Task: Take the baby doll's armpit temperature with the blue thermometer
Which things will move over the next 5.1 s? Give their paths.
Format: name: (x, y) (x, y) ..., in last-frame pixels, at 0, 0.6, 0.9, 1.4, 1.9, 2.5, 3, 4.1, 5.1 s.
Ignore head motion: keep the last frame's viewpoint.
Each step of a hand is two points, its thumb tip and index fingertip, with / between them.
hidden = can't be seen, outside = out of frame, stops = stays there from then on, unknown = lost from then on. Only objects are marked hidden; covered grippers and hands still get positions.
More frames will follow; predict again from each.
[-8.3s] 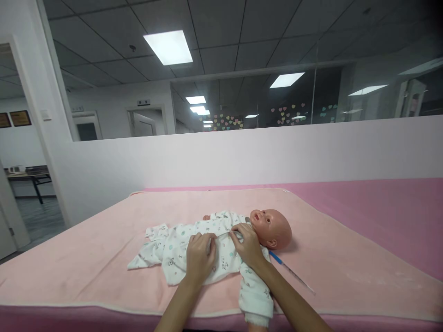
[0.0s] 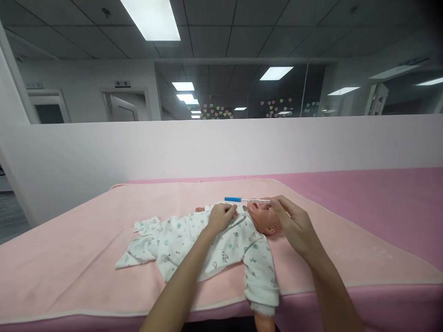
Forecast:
blue-tipped thermometer: (249, 200) (300, 256) (303, 262) stops
left hand: (238, 206)/(238, 217) (243, 213)/(243, 213) (235, 202)/(235, 205) (236, 205)/(236, 204) (241, 215)/(245, 211) (241, 216)/(244, 213) (237, 217)/(240, 218) (225, 219)/(228, 216) (229, 227)/(227, 222)
right hand: (273, 202)/(263, 209) (323, 264)/(319, 267) (286, 240)/(281, 237) (248, 217)/(240, 211) (244, 215)/(240, 212) (243, 214)/(241, 213) (245, 217)/(241, 217) (228, 223)/(226, 223) (232, 220)/(229, 221)

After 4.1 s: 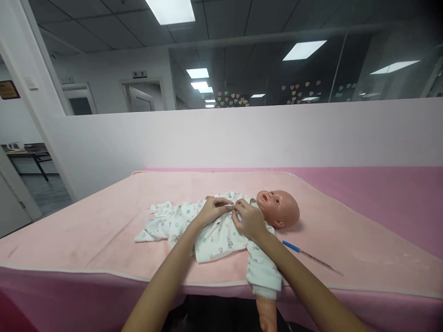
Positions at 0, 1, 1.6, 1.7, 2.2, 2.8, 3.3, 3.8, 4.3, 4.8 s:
left hand: (231, 208)/(235, 205) (236, 216)/(233, 211) (233, 213)/(233, 213) (232, 212)/(232, 213) (232, 211)/(232, 211) (230, 213)/(232, 210) (230, 213)/(231, 210) (233, 213)/(234, 213) (226, 211)/(230, 213) (214, 213)/(217, 219)
right hand: (235, 212)/(233, 212) (239, 209)/(236, 210) (239, 209)/(236, 210) (239, 209)/(236, 210) (238, 210)/(237, 211) (239, 210)/(236, 212) (238, 210)/(236, 212) (238, 210)/(236, 211) (231, 212)/(225, 212) (218, 226)/(217, 228)

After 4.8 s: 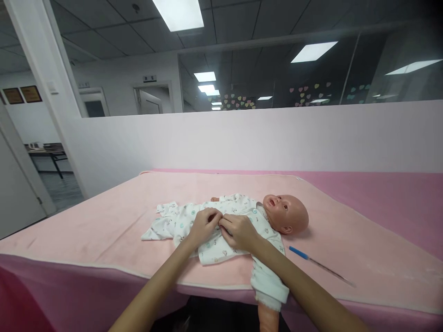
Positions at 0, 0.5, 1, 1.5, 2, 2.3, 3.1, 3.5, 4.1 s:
left hand: (220, 214)/(223, 221) (220, 226)/(222, 227) (219, 224)/(222, 224) (219, 221)/(223, 220) (220, 234)/(227, 231) (218, 228)/(225, 227) (218, 226)/(221, 225) stops

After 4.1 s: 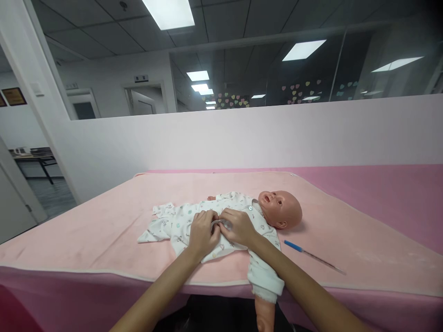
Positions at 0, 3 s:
blue-tipped thermometer: (314, 256) (306, 247)
right hand: (222, 224)/(219, 223) (301, 242)/(298, 239)

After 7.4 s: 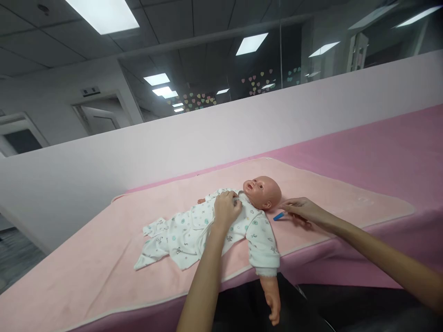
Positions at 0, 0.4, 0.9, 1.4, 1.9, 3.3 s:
blue-tipped thermometer: (287, 212) (293, 205) (286, 216) stops
left hand: (236, 201)/(238, 200) (237, 201)/(238, 200) (237, 199)/(239, 199) (228, 200)/(232, 198) (215, 205)/(219, 205) (224, 208)/(223, 210)
right hand: (281, 205)/(280, 212) (290, 197)/(295, 204) (288, 197)/(291, 202) (233, 200)/(222, 193) (238, 200)/(228, 194) (227, 210)/(223, 208)

